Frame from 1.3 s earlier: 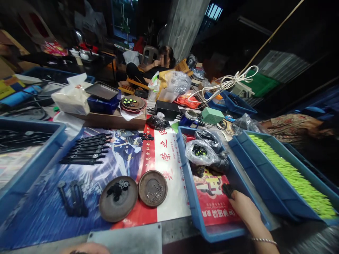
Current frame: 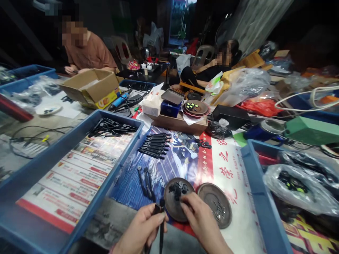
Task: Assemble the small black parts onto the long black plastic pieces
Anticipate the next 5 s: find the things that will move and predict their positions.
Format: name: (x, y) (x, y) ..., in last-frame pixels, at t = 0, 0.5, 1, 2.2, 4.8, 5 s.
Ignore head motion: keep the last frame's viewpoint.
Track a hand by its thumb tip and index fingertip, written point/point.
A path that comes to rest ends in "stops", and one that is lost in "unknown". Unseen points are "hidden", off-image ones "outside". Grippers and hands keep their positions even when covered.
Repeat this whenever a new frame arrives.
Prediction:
long black plastic piece: (162, 224) (156, 227) (160, 231) (179, 232) hidden (172, 211)
small round black part: hidden hidden hidden hidden (204, 153) (201, 174)
left hand: (167, 211)/(167, 219) (168, 212)/(166, 220) (170, 219)/(169, 225) (185, 225)/(178, 235) unknown
right hand: (185, 203)/(181, 203) (181, 199)/(179, 198) (177, 208)/(183, 214) (185, 225)/(178, 225) (201, 154)/(202, 154) (196, 173)/(196, 175)

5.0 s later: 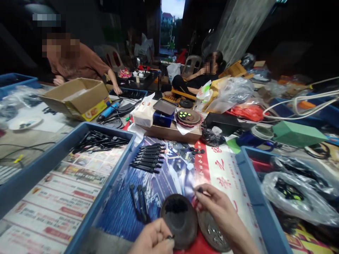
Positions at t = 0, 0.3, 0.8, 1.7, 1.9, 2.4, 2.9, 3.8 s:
long black plastic piece: (171, 241) (175, 252) (174, 253) outside outside outside (183, 253) (182, 236)
small round black part: (200, 190) (189, 237) (184, 240) outside (184, 253) (184, 247) (187, 247) hidden
left hand: (180, 241)/(169, 243) (184, 253)/(175, 251) outside/(175, 253) outside/(182, 236) outside/(183, 242) outside/(184, 236) outside/(185, 234) (188, 244)/(182, 247)
right hand: (194, 189)/(194, 191) (189, 221)/(192, 235) (187, 224)/(188, 237) (182, 245)/outside (182, 241)/outside (182, 238)/(184, 253) (190, 236)/(191, 253) (224, 227)/(226, 234)

